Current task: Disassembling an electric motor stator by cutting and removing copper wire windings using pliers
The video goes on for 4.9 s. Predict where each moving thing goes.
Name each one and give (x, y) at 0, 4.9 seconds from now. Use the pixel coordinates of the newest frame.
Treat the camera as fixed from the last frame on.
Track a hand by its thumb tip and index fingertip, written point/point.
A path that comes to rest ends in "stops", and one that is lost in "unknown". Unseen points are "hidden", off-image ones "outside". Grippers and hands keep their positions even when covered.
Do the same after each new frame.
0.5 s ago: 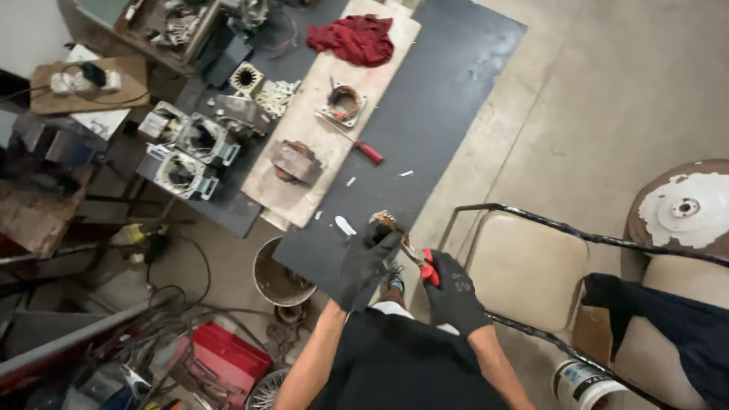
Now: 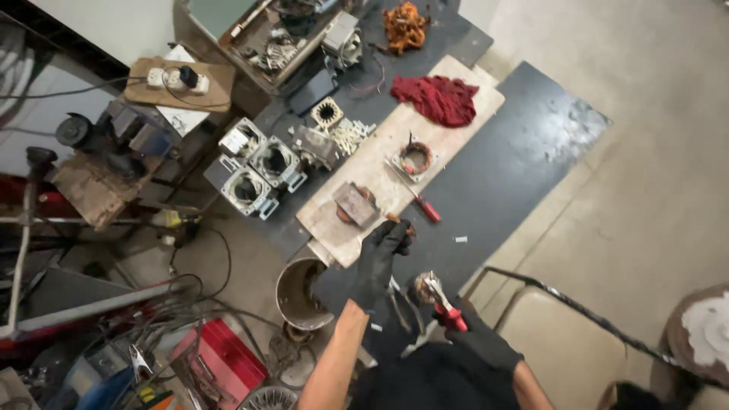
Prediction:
left hand: (405, 226)/(409, 231) (351, 85)/(315, 68)

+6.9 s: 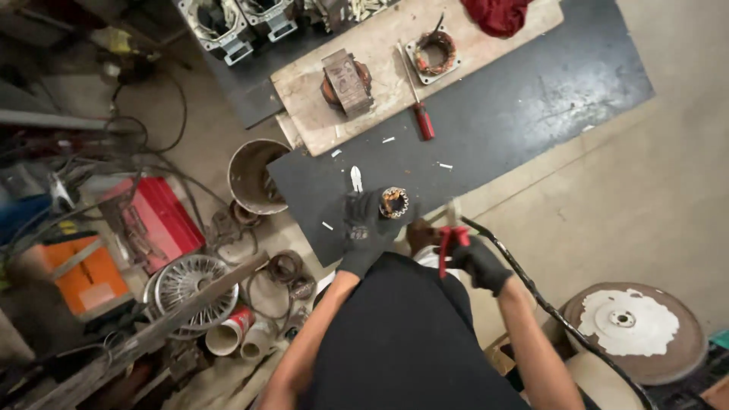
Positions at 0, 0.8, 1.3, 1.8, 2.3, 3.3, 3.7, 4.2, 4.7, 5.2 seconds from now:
red-handled pliers: (452, 232) (421, 234) (411, 235) (413, 233) (427, 235) (439, 229) (443, 227) (445, 232) (423, 263) (406, 273)
small round stator with copper windings: (393, 203) (407, 212) (404, 213) (403, 209) (407, 211) (422, 204) (423, 202) (432, 207) (411, 230) (415, 230)
left hand: (402, 212)/(383, 192) (407, 215)/(406, 194) (400, 224)/(402, 193) (403, 222)/(397, 189) (404, 219)/(406, 192) (422, 204)/(424, 193) (422, 203)/(426, 192) (436, 211)/(437, 199) (413, 238)/(421, 214) (431, 198)/(426, 190)
right hand: (446, 261)/(439, 238) (418, 252)/(419, 237) (395, 254)/(400, 247) (389, 245)/(394, 249) (417, 252)/(420, 262) (420, 244)/(425, 246) (423, 239)/(438, 261) (422, 247)/(430, 250) (409, 250)/(406, 252) (389, 274)/(392, 278)

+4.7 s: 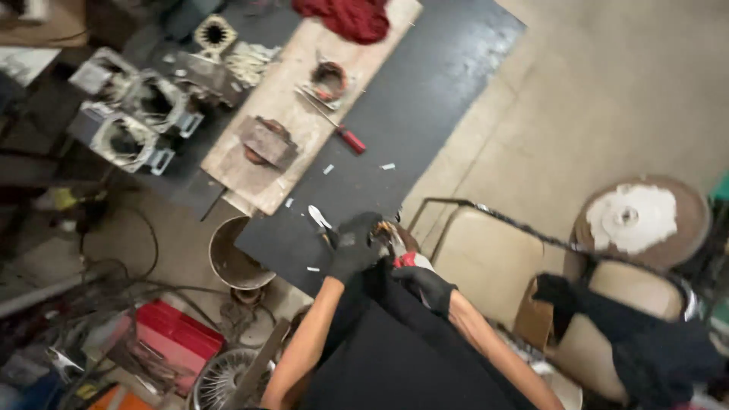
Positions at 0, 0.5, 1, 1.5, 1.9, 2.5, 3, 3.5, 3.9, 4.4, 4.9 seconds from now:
red-handled pliers: (403, 257) (395, 274) (397, 269) (408, 254) (410, 247) (392, 247) (395, 262) (398, 262) (400, 261) (428, 307) (421, 318)
small round stator with copper windings: (382, 233) (385, 232) (389, 230) (387, 224) (383, 222) (381, 223) (381, 228) (380, 229) (376, 234) (361, 249) (374, 320)
left hand: (387, 240)/(384, 215) (385, 197)/(380, 192) (384, 201)/(388, 209) (390, 212)/(386, 209) (379, 221)/(381, 208) (373, 233)/(379, 209) (367, 211)/(364, 220) (371, 211)/(367, 219) (370, 245)/(377, 218) (359, 256)/(362, 228) (327, 306)/(378, 289)
right hand: (385, 252)/(385, 255) (380, 282)/(384, 284) (391, 278)/(389, 281) (396, 274)/(388, 261) (392, 264)/(390, 261) (378, 270)/(379, 269) (383, 268)/(384, 273) (394, 275)/(387, 279) (394, 276)/(389, 280) (422, 357)/(398, 325) (411, 356)/(403, 327)

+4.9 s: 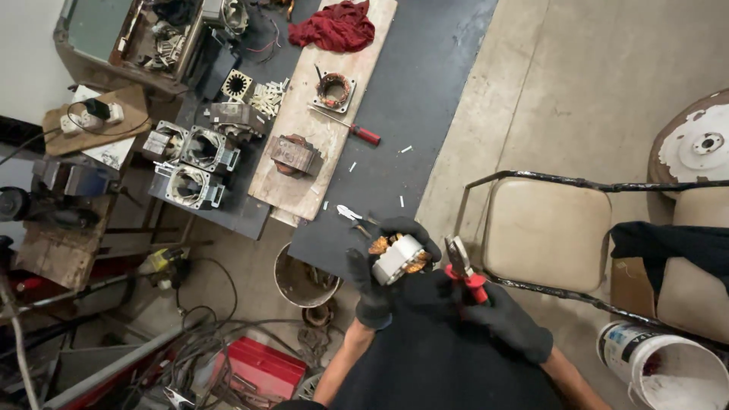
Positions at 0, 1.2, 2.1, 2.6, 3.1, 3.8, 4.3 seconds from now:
red-handled pliers: (465, 276) (457, 308) (454, 309) (457, 305) (448, 249) (424, 240) (417, 238)
small round stator with copper windings: (398, 259) (390, 269) (385, 267) (387, 271) (422, 214) (410, 207) (407, 198)
left hand: (351, 253)/(396, 232) (343, 275)/(409, 247) (342, 277)/(399, 242) (350, 273)/(398, 246) (368, 212)/(369, 191) (409, 196)/(417, 201) (399, 175)/(404, 185)
right hand: (464, 313)/(450, 289) (467, 350)/(453, 328) (464, 343)/(440, 286) (447, 330)/(434, 300) (437, 268)/(435, 259) (408, 246)/(418, 261) (414, 244)/(421, 244)

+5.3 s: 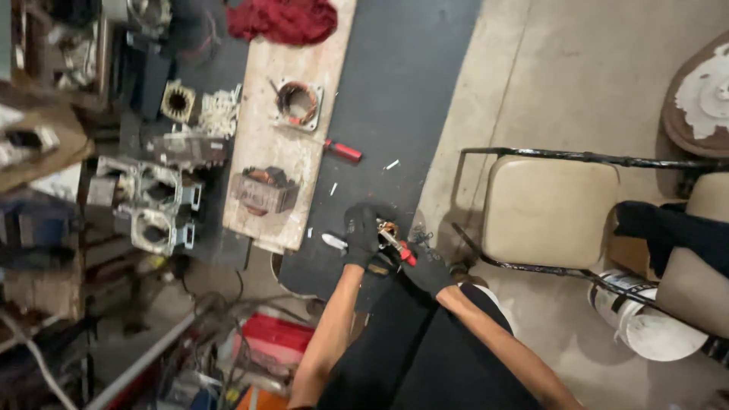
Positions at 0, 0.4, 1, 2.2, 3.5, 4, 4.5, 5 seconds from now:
red-handled pliers: (404, 251) (403, 250) (422, 257) (415, 264) (411, 243) (401, 250) (401, 248) (442, 319)
small round stator with copper windings: (386, 232) (385, 230) (401, 230) (396, 239) (391, 221) (383, 228) (390, 224) (402, 281)
left hand: (372, 218)/(376, 226) (366, 207)/(373, 222) (404, 228)/(389, 223) (377, 229)/(393, 227) (371, 213)/(390, 212) (358, 204)/(376, 210) (379, 219)/(370, 198) (419, 295)/(400, 256)
right hand: (400, 262)/(405, 256) (402, 260)/(410, 248) (414, 268)/(423, 258) (410, 279)/(417, 258) (400, 262)/(410, 260) (391, 257)/(400, 259) (393, 259)/(398, 259) (448, 352)/(437, 349)

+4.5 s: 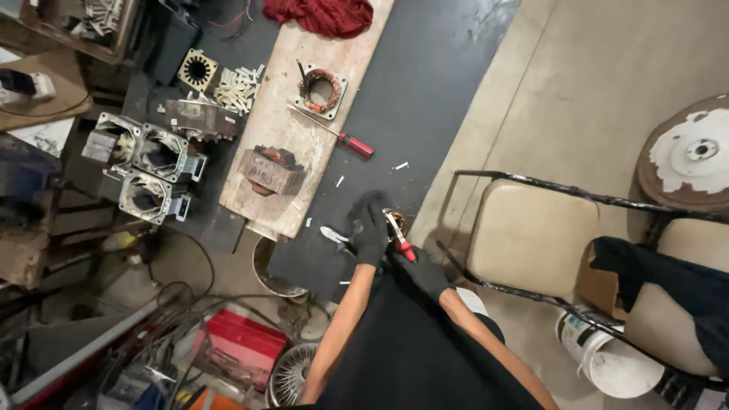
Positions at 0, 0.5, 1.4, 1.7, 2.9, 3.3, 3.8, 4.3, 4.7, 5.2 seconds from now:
red-handled pliers: (404, 246) (452, 311) (478, 318) (459, 284) (444, 281) (423, 257) (425, 257) (428, 249) (427, 247) (421, 254)
small round stator with copper windings: (394, 223) (416, 270) (408, 277) (406, 286) (404, 259) (402, 228) (398, 233) (398, 230) (392, 228) (385, 239)
left hand: (384, 217)/(378, 195) (431, 286)/(417, 245) (419, 282)/(389, 257) (421, 298)/(400, 279) (418, 262)/(394, 256) (414, 215)/(396, 219) (400, 201)/(393, 211) (388, 195)/(370, 171) (385, 198)/(368, 169) (383, 211)/(380, 192)
right hand: (396, 255)/(399, 258) (455, 344)/(442, 340) (481, 354)/(466, 318) (471, 317)/(462, 286) (447, 301)/(460, 287) (415, 266)/(431, 266) (433, 272)/(440, 269) (432, 261)/(433, 253) (430, 259)/(430, 247) (424, 262)/(424, 243)

